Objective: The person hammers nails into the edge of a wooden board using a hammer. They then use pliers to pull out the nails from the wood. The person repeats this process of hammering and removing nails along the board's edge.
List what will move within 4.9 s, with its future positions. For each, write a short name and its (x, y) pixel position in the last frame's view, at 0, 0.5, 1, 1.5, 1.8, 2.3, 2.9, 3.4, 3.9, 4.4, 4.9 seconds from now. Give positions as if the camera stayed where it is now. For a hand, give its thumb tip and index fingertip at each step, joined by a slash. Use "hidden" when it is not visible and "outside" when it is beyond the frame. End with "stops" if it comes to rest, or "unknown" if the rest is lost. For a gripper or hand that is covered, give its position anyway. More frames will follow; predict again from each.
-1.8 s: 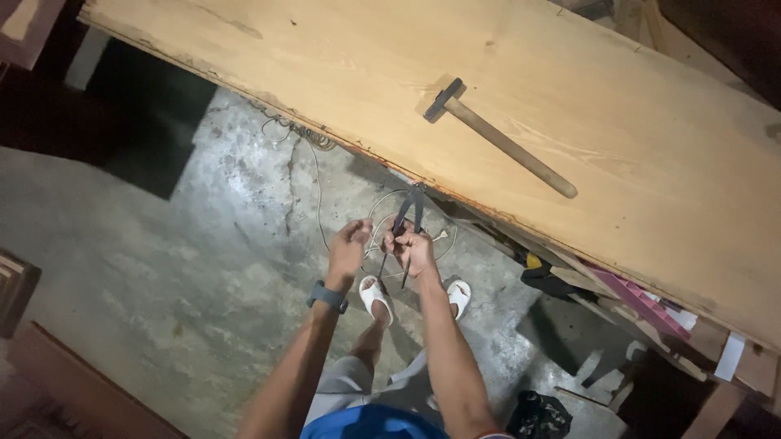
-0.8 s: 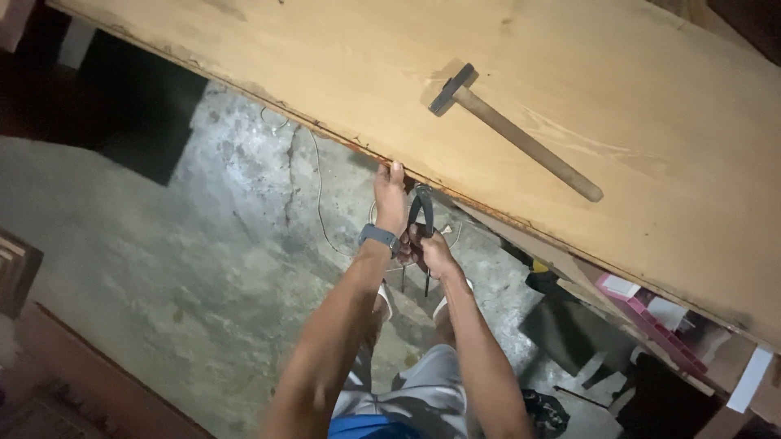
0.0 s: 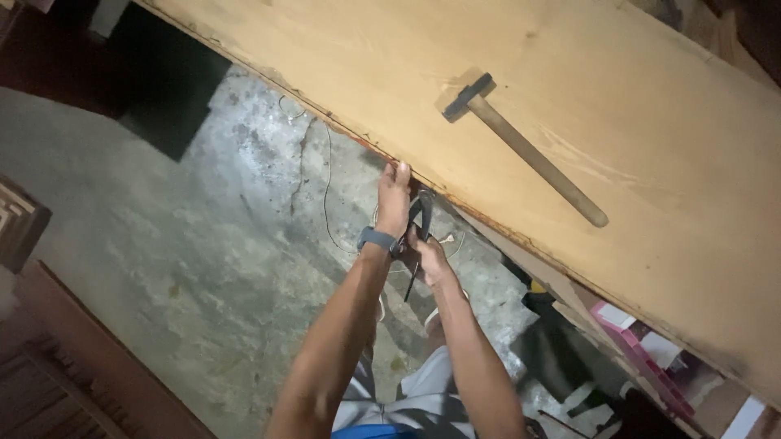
black pincer pliers: (420, 224) (424, 221) (430, 226) (452, 242) (517, 329) (625, 392) (644, 387) (643, 384) (623, 348) (641, 282) (641, 265)
left hand: (402, 168)/(395, 158) (408, 163)/(408, 156) (405, 163)/(403, 153) (403, 162)/(404, 160) (468, 245)/(479, 248) (492, 360)/(494, 357) (459, 393)/(465, 388) (527, 326)/(525, 309) (548, 250)/(552, 244) (565, 255)/(562, 256) (564, 266)/(561, 252)
right hand: (410, 225)/(404, 233) (407, 220)/(400, 234) (418, 227)/(418, 245) (439, 254)/(447, 269) (509, 328)/(498, 353) (638, 371)/(610, 376) (640, 394)/(632, 388) (637, 417)/(607, 382) (612, 390)/(605, 363) (666, 300)/(671, 274) (657, 271)/(670, 249)

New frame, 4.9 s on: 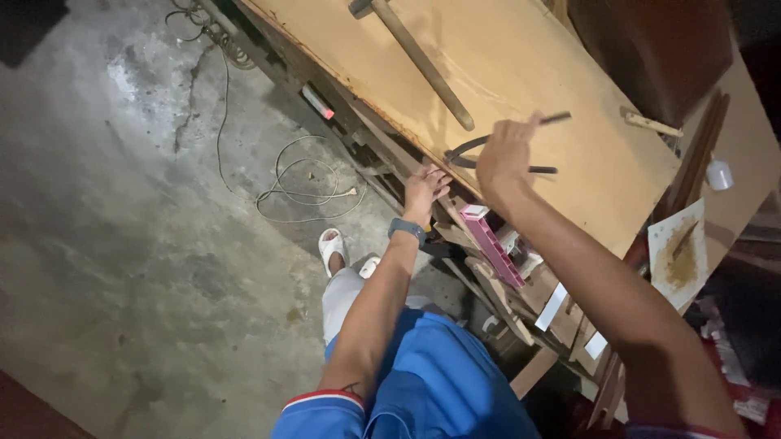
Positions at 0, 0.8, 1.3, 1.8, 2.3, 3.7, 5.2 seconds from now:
black pincer pliers: (486, 152) (554, 164) stops
wooden-handled hammer with dark square head: (417, 59) (417, 59) (441, 66) (513, 188) (486, 183) stops
left hand: (437, 175)/(436, 167) (460, 199)/(438, 168) (461, 191)/(435, 173) (454, 162)/(435, 155) (450, 172)/(439, 166) (457, 167)/(443, 165) (456, 169)/(437, 162)
right hand: (494, 152)/(504, 141) (491, 164)/(511, 127) (464, 104)/(464, 113) (533, 214)/(526, 214) (499, 202)/(501, 199) (495, 204)/(499, 197) (504, 199)/(506, 191)

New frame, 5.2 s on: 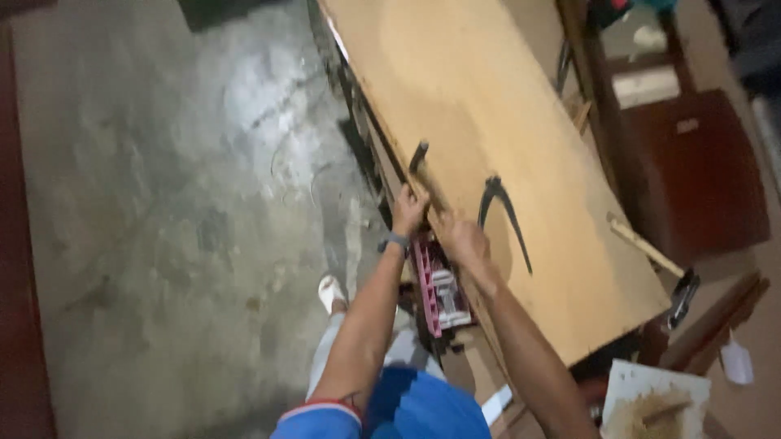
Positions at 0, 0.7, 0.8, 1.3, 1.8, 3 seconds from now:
wooden-handled hammer with dark square head: (439, 205) (557, 250) stops
left hand: (430, 199)/(419, 189) (430, 197)/(405, 174) (429, 198)/(403, 172) (451, 206)/(455, 161) (448, 166)/(458, 147) (432, 184)/(422, 183)
right hand: (443, 220)/(453, 220) (523, 244)/(548, 234) (484, 232)/(514, 220) (471, 234)/(495, 213) (476, 222)/(497, 206) (484, 233)/(486, 229)

